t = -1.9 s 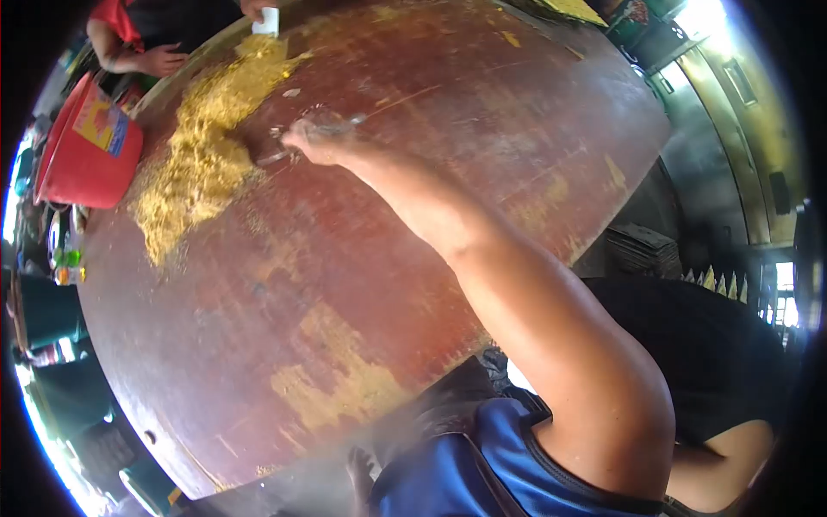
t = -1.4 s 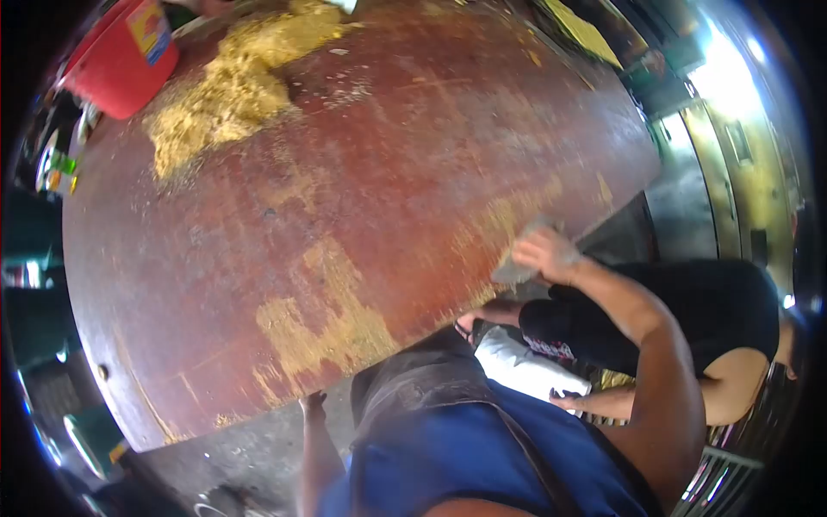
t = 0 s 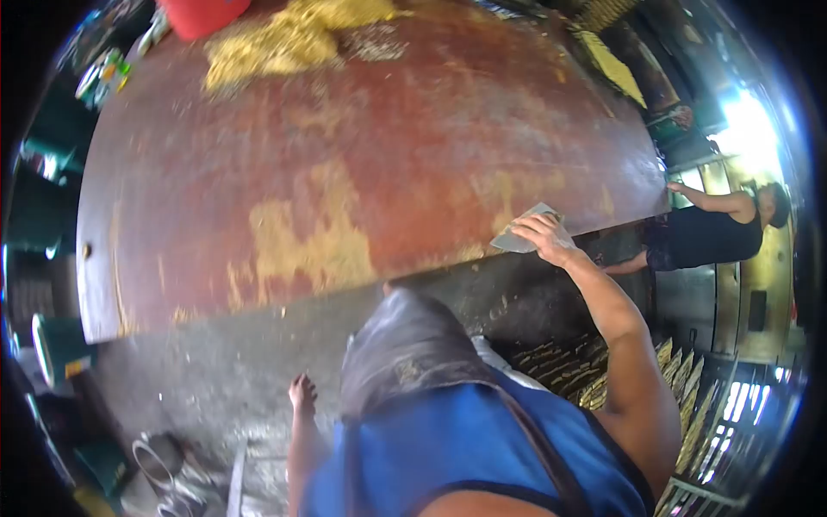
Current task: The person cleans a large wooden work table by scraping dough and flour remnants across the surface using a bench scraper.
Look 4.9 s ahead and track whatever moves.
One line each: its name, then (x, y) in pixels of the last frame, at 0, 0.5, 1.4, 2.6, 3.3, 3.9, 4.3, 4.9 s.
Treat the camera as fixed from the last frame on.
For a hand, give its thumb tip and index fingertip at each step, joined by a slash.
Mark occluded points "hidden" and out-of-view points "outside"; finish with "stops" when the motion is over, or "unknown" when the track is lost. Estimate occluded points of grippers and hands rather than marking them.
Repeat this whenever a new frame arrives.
metal bench scraper: (527, 230) (354, 118) (594, 261) (659, 285) (672, 190) (612, 100) (653, 162) (543, 49)
long flat wooden stick: hidden hidden (589, 82) (589, 82) (567, 82) (599, 216) (580, 252) (555, 294)
left hand: (303, 375)/(304, 374) (314, 370)/(312, 369) (278, 304)/(284, 310) (635, 155)/(633, 148) (588, 107)/(582, 88) (614, 239)/(600, 247) (561, 328)/(546, 336) (575, 302)/(568, 308)
right hand: (531, 238)/(512, 231) (350, 123)/(342, 118) (604, 260)/(602, 259) (664, 287)/(662, 288) (674, 187)/(675, 190) (616, 99)/(613, 94) (650, 151)/(651, 154) (546, 44)/(545, 43)

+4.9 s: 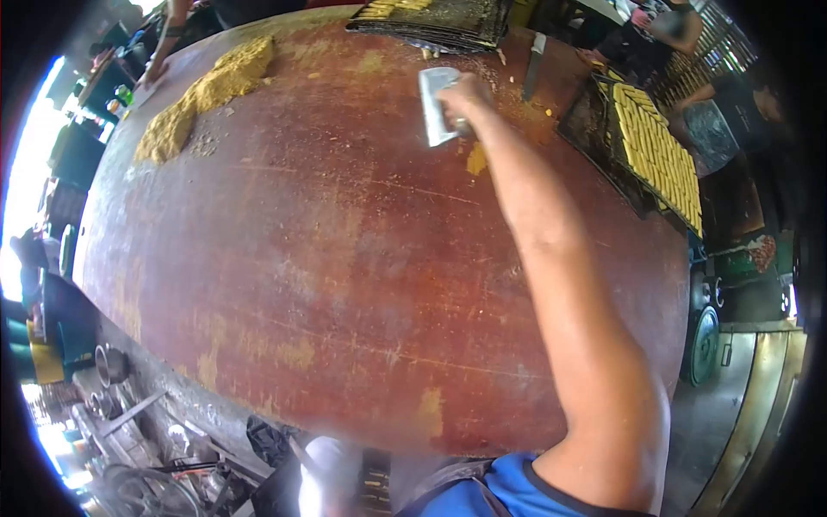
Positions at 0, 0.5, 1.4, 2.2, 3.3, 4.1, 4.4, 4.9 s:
metal bench scraper: (439, 106) (543, 133) (538, 293) (591, 289) (542, 392) (221, 244) (167, 154) (133, 327)
long flat wooden stick: (304, 459) (284, 445) (258, 423) hidden (501, 176) stops
left hand: (338, 483)/(334, 481) (333, 479)/(330, 478) (272, 449)/(270, 443) (204, 447)/(186, 448) (255, 451)/(252, 441) (251, 476)/(249, 473) (182, 441)/(185, 439) (206, 447)/(209, 445)
right hand: (444, 95)/(451, 94) (540, 124)/(546, 130) (532, 283)/(541, 283) (594, 282)/(599, 285) (545, 382)/(552, 377) (227, 246)/(217, 243) (175, 155)/(169, 155) (133, 322)/(130, 319)

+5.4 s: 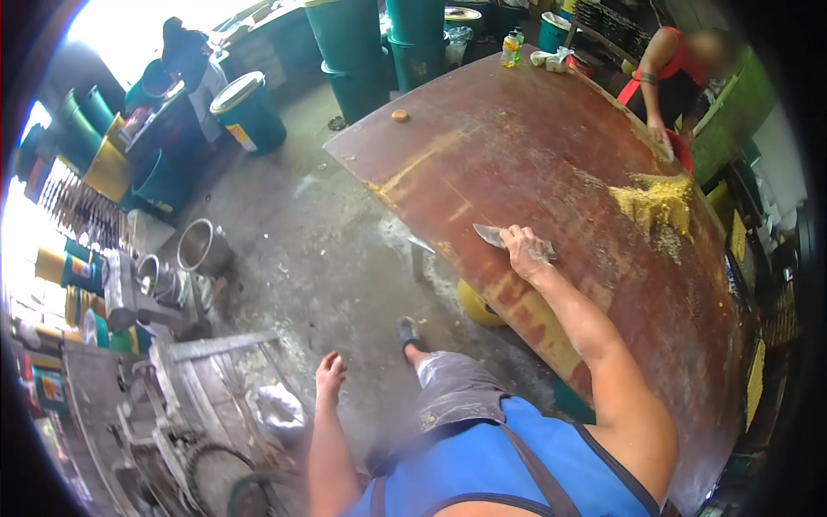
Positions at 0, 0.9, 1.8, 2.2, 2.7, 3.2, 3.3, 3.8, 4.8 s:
metal bench scraper: (510, 240) (495, 104) (500, 79) (482, 76) (544, 100) (485, 108) (508, 125) (399, 72) (318, 133)
left hand: (336, 360)/(333, 355) (253, 257)/(253, 260) (308, 109)/(311, 109) (371, 71)/(373, 76) (423, 64)/(423, 67) (464, 66)/(464, 71) (470, 62)/(471, 67) (452, 76)/(459, 79) (424, 90)/(423, 98)
right hand: (512, 241)/(505, 233) (484, 105)/(489, 104) (493, 78)/(498, 82) (476, 74)/(485, 74) (539, 99)/(547, 100) (478, 106)/(492, 108) (499, 122)/(514, 126) (381, 70)/(399, 70) (298, 140)/(311, 134)

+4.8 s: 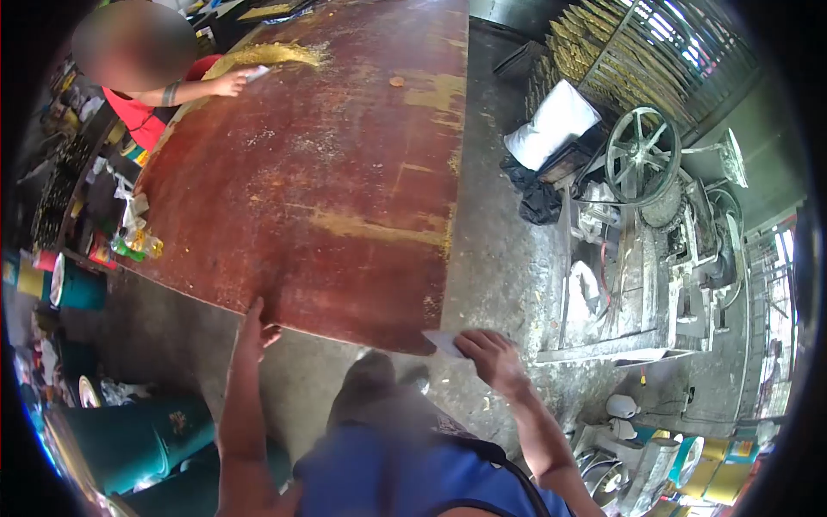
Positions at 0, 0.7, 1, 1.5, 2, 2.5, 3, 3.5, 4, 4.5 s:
metal bench scraper: (448, 343) (446, 182) (378, 169) (345, 137) (339, 150) (421, 79) (392, 93) (412, 79) (360, 49) (344, 60)
left hand: (262, 300)/(268, 307) (256, 334)/(249, 330) (347, 385)/(345, 385) (467, 348)/(467, 353) (442, 322)/(439, 328) (506, 250)/(508, 254) (506, 236)/(504, 247) (501, 240)/(496, 251) (512, 209)/(512, 217) (501, 174)/(499, 185)
right hand: (475, 357)/(461, 343) (456, 188)/(434, 186) (379, 160)/(367, 163) (333, 137)/(336, 139) (338, 140)/(330, 135) (418, 67)/(410, 68) (398, 74)/(391, 80) (406, 75)/(402, 82) (367, 40)/(362, 44) (352, 46)/(351, 50)

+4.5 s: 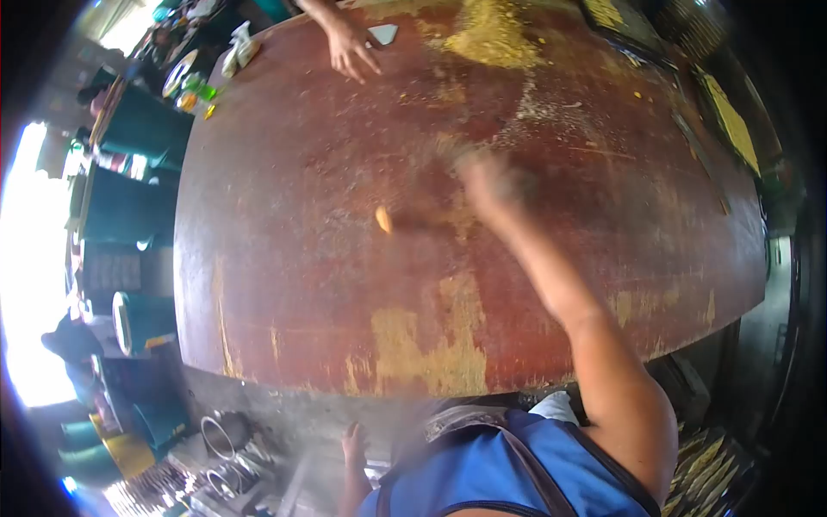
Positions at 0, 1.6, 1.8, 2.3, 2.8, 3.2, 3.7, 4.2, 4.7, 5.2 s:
metal bench scraper: (478, 168) (599, 164) (614, 191) (606, 223) (616, 228) (617, 234) (617, 234) (617, 234) (667, 319) (620, 128)
left hand: (359, 427)/(357, 422) (355, 405)/(352, 399) (367, 408)/(365, 402) (365, 399)/(362, 394) (374, 401)/(372, 396) (363, 384)/(364, 379) (369, 388)/(372, 385) (410, 406)/(410, 401) (451, 396)/(446, 392) (491, 430)/(485, 427)
right hand: (479, 174)/(479, 176) (598, 169)/(593, 160) (627, 195)/(616, 174) (608, 230)/(609, 220) (606, 259)/(610, 256) (617, 330)/(619, 318) (597, 433)/(605, 421) (631, 293)/(633, 271) (680, 332)/(676, 320) (640, 146)/(625, 134)

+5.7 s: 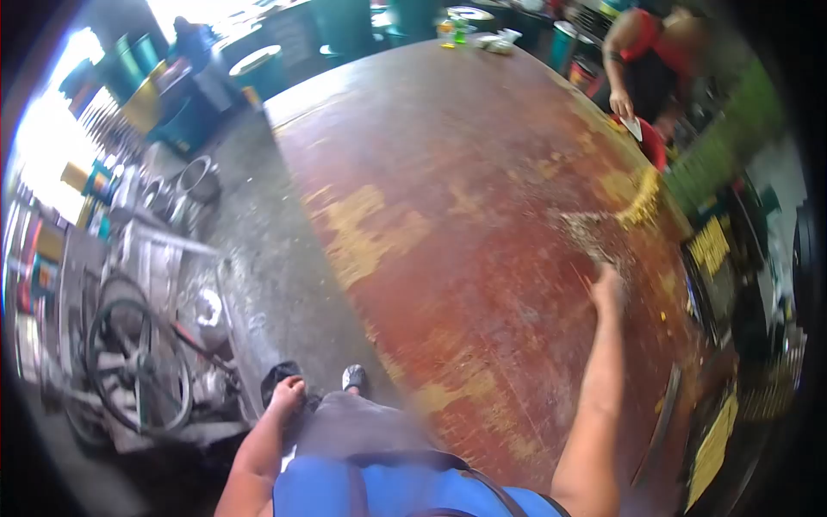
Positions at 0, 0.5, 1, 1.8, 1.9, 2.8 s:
metal bench scraper: (601, 278) (547, 297) (555, 312) stops
left hand: (302, 385)/(301, 383) (292, 427)/(292, 429) (256, 328)/(259, 327) (203, 288)/(206, 289) (201, 268)/(203, 274) (231, 136)/(231, 139)
right hand: (601, 278)/(598, 269) (543, 320)/(547, 303) (423, 275)/(431, 281) (296, 122)/(301, 115) (292, 105)/(296, 96) (303, 73)/(305, 70)

